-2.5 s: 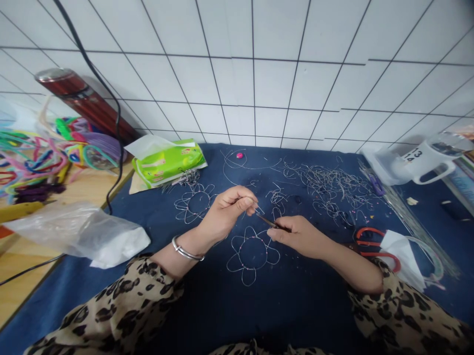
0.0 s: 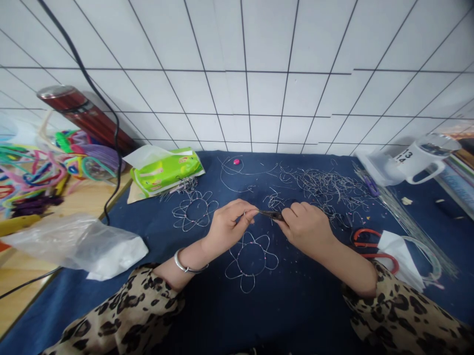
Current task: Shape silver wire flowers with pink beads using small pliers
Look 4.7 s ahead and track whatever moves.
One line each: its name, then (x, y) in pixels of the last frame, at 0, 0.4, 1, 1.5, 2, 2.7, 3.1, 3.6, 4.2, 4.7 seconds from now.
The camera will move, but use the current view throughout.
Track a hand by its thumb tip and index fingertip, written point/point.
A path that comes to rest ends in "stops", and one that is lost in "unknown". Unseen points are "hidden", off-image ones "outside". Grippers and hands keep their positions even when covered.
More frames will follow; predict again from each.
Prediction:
right hand: (279, 220)/(289, 221) (279, 221)/(289, 222) (279, 221)/(290, 222) (277, 218)/(289, 219) (278, 219)/(288, 221) (274, 223)/(285, 226) (268, 227)/(282, 238) (269, 229)/(280, 241) (275, 225)/(287, 228) (273, 224)/(286, 226)

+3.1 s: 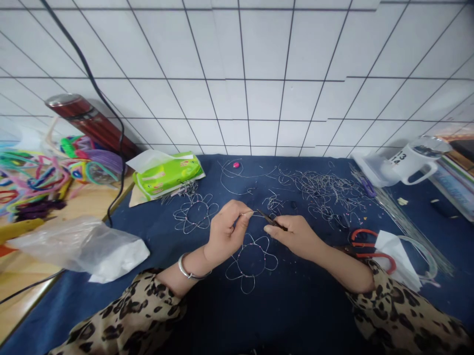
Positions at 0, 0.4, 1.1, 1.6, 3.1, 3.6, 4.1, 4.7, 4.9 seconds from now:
small needle-nose pliers: (274, 223) (275, 224) (275, 221) (275, 220) (274, 219) (275, 220) (285, 213) (277, 216) (277, 215)
right hand: (267, 227)/(281, 238) (268, 229)/(279, 241) (274, 226)/(286, 228) (272, 224)/(284, 226) (274, 225)/(284, 226) (274, 225)/(285, 227) (277, 218)/(289, 226) (272, 223)/(276, 212) (274, 222)/(283, 213)

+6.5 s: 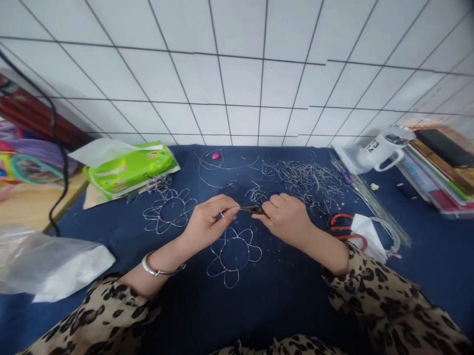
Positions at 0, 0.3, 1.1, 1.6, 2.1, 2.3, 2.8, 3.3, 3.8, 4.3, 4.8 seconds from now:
small needle-nose pliers: (256, 209) (256, 210) (257, 209) (256, 208) (253, 220) (252, 219) (251, 218) (251, 217) (253, 217) (257, 215) (255, 219)
left hand: (237, 211)/(240, 213) (238, 211)/(240, 213) (237, 208)/(239, 207) (235, 205)/(237, 209) (228, 206)/(234, 202) (229, 208)/(237, 203) (230, 209)/(237, 205) (230, 211)/(236, 205) (226, 210)/(233, 207) (220, 210)/(232, 209) (225, 209)/(236, 207)
right hand: (256, 216)/(269, 213) (256, 218)/(268, 214) (259, 215)/(269, 211) (254, 214)/(268, 217) (249, 222)/(254, 241) (249, 221)/(253, 240) (249, 220)/(254, 239) (249, 219)/(255, 240) (249, 222)/(260, 238) (253, 221)/(268, 224) (251, 222)/(262, 236)

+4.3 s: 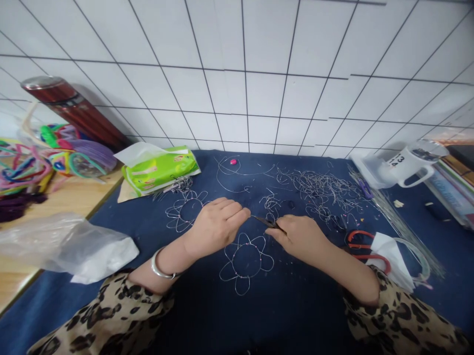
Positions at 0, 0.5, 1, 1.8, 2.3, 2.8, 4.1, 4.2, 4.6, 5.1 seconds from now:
bent piece of silver wire: (249, 214) (251, 214) (253, 224) (247, 204) stops
left hand: (238, 216)/(249, 216) (242, 215)/(253, 214) (243, 221)/(255, 222) (246, 204)/(247, 206) (247, 203)/(247, 206) (248, 207)/(249, 210) (245, 203)/(243, 209) stops
right hand: (268, 230)/(282, 234) (266, 231)/(275, 246) (268, 238)/(287, 245) (266, 231)/(275, 248) (264, 232)/(273, 250) (263, 233)/(271, 249) (269, 227)/(280, 223) (270, 227)/(280, 222) (270, 224)/(282, 220) (270, 225)/(282, 224)

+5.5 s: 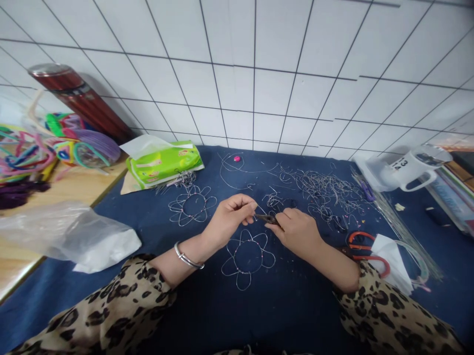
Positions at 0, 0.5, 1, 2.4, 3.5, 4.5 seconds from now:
bent piece of silver wire: (254, 205) (252, 201) (250, 201) (254, 215) stops
left hand: (255, 204)/(256, 207) (251, 201)/(250, 207) (251, 199)/(250, 204) (257, 210)/(256, 211) (258, 211)/(256, 214) (260, 217)/(264, 218)
right hand: (270, 226)/(281, 225) (273, 220)/(284, 219) (271, 224)/(282, 224) (265, 233)/(273, 230) (268, 226)/(278, 229) (269, 230)/(268, 241)

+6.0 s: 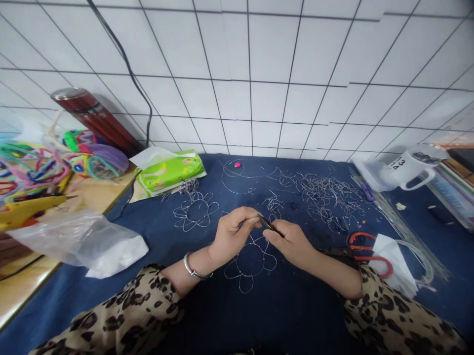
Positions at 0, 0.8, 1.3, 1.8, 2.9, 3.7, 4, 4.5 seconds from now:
bent piece of silver wire: (255, 217) (259, 213) (259, 213) (259, 210) (253, 207) (255, 210) (251, 206) (247, 198)
left hand: (259, 221)/(263, 221) (255, 220)/(260, 222) (256, 220)/(260, 221) (254, 216)/(259, 212) (252, 211)/(256, 216) (254, 209)/(253, 218) (251, 209)/(254, 216) (245, 199)/(250, 208)

